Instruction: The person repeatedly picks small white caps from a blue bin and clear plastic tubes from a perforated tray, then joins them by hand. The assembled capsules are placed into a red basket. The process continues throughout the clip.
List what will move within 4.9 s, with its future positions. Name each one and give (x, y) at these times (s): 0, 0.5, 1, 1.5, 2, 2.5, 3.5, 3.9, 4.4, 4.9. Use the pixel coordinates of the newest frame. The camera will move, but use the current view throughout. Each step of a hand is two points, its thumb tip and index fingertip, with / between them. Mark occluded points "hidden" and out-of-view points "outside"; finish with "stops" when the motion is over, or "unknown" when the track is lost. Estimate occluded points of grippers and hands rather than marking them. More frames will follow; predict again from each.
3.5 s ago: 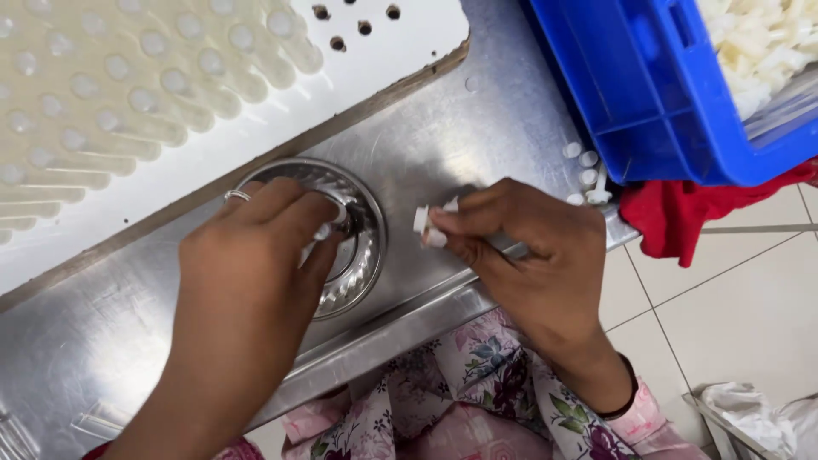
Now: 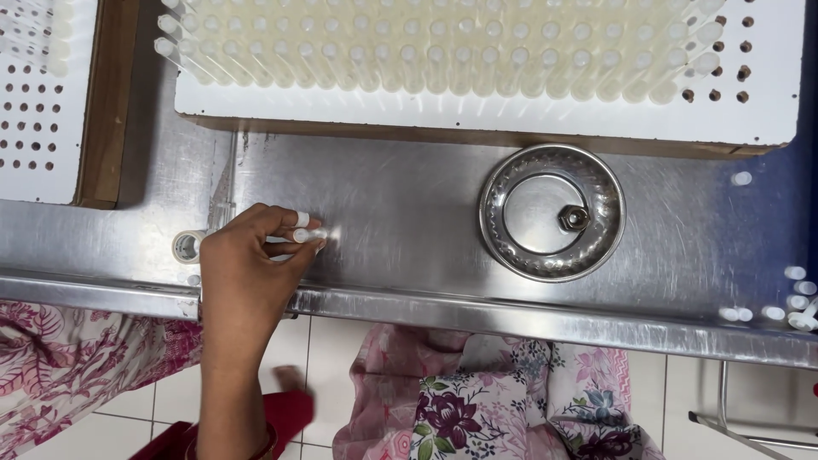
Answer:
red plastic basket: hidden hidden hidden hidden hidden hidden outside outside (745, 306) (98, 291)
bunch of white caps: hidden hidden hidden (743, 298) (751, 323) (795, 295) (781, 298) (773, 285) (767, 245) (761, 208)
pile of clear plastic tubes: hidden hidden hidden hidden hidden hidden outside outside (626, 135) (133, 250)
clear plastic tube: (309, 236) (305, 231) (400, 209) (598, 249) (590, 275) hidden hidden hidden hidden hidden
left hand: (319, 241)/(311, 222) (313, 235)/(300, 215) (405, 220)/(406, 196) (586, 261)/(606, 243) (580, 280)/(590, 254) outside outside outside outside (98, 346)/(65, 344)

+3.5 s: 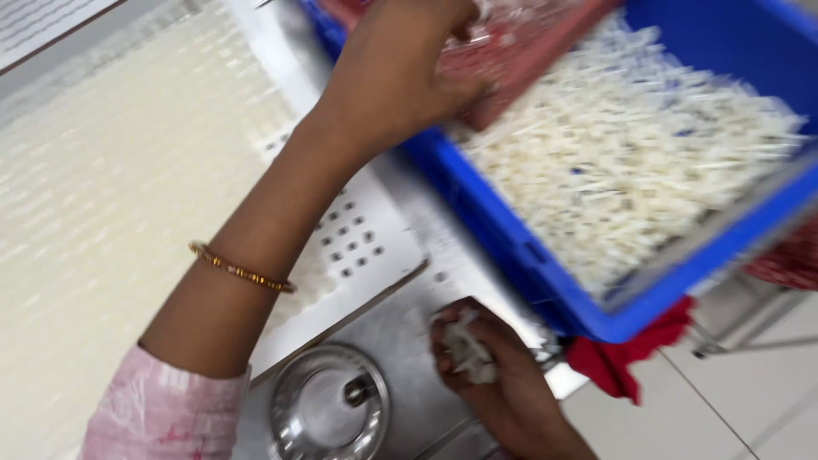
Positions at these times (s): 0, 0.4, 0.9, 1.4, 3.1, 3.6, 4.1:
red plastic basket: (492, 32) (512, 27) outside outside hidden (299, 115) hidden
bunch of white caps: (467, 348) (454, 345) (439, 318) (426, 293) (436, 304) (454, 305) (448, 351)
pile of clear plastic tubes: (511, 23) (496, 7) (271, 305) outside hidden outside outside
left hand: (480, 91)/(461, 35) (459, 173)/(464, 158) outside outside unknown
right hand: (473, 313)/(453, 316) (453, 313)/(436, 324) (416, 284)/(392, 283) (427, 262)/(413, 257) (436, 275)/(423, 271) (450, 302)/(433, 272) (449, 337)/(432, 307)

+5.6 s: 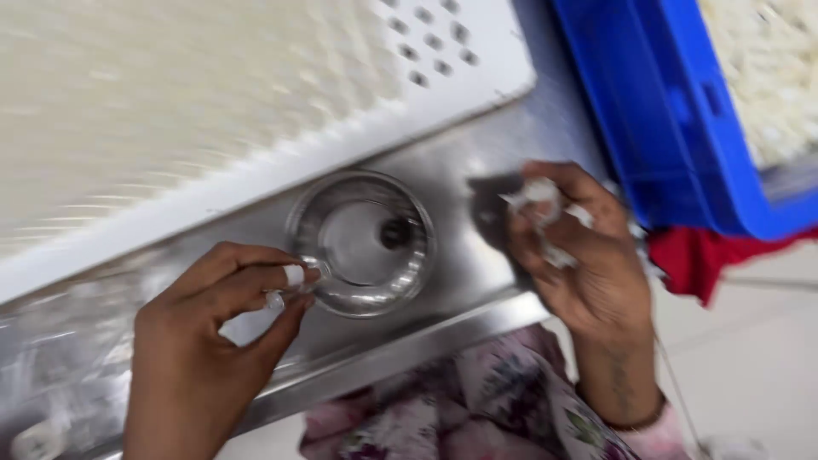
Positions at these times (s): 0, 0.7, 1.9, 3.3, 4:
bunch of white caps: (547, 220) (474, 293) (566, 219) (543, 241) (490, 300)
clear plastic tube: (297, 286) (372, 306) hidden hidden hidden
clear plastic tube: hidden hidden hidden (387, 293) (375, 307)
left hand: (303, 299)/(303, 270) (375, 314)/(376, 282) (287, 5)/outside (379, 307)/(383, 289) (382, 318)/(383, 288)
right hand: (543, 222)/(531, 173) (464, 302)/(464, 278) (565, 206)/(547, 164) (530, 247)/(527, 217) (460, 298)/(461, 287)

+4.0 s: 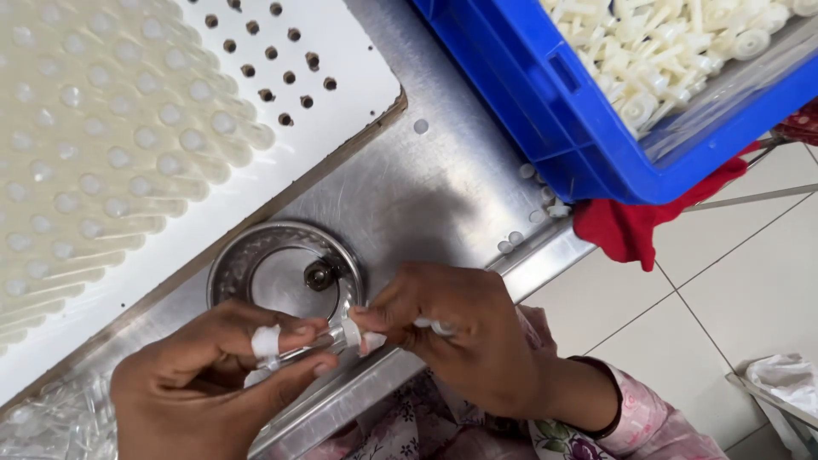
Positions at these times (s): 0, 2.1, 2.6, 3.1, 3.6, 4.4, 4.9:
bunch of white caps: (403, 330) (513, 191) (523, 184) (508, 197) (477, 221) (438, 262) (418, 345)
clear plastic tube: hidden outside outside outside (204, 458) (307, 338) (349, 350)
right hand: (375, 332)/(366, 323) (509, 175)/(485, 144) (520, 163)/(494, 135) (501, 183)/(482, 148) (472, 208)/(460, 180) (433, 254)/(415, 228) (416, 348)/(419, 339)

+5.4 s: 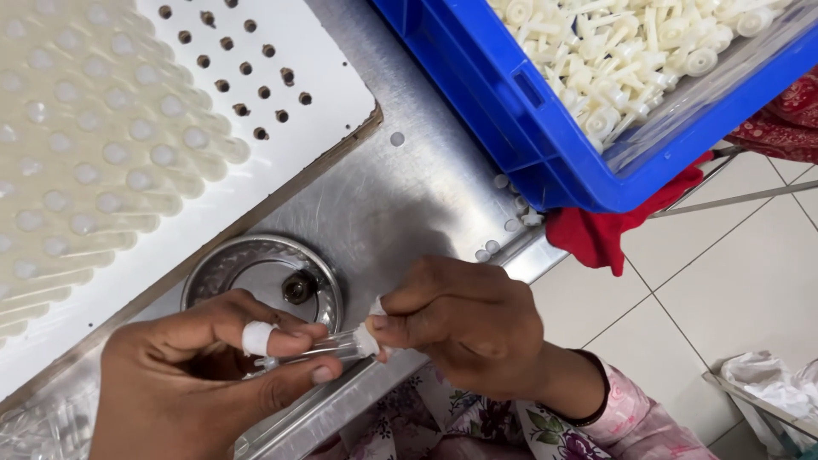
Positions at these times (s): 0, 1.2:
bunch of white caps: (380, 326) (463, 218)
right hand: (379, 329)/(379, 328) (457, 215)/(455, 199)

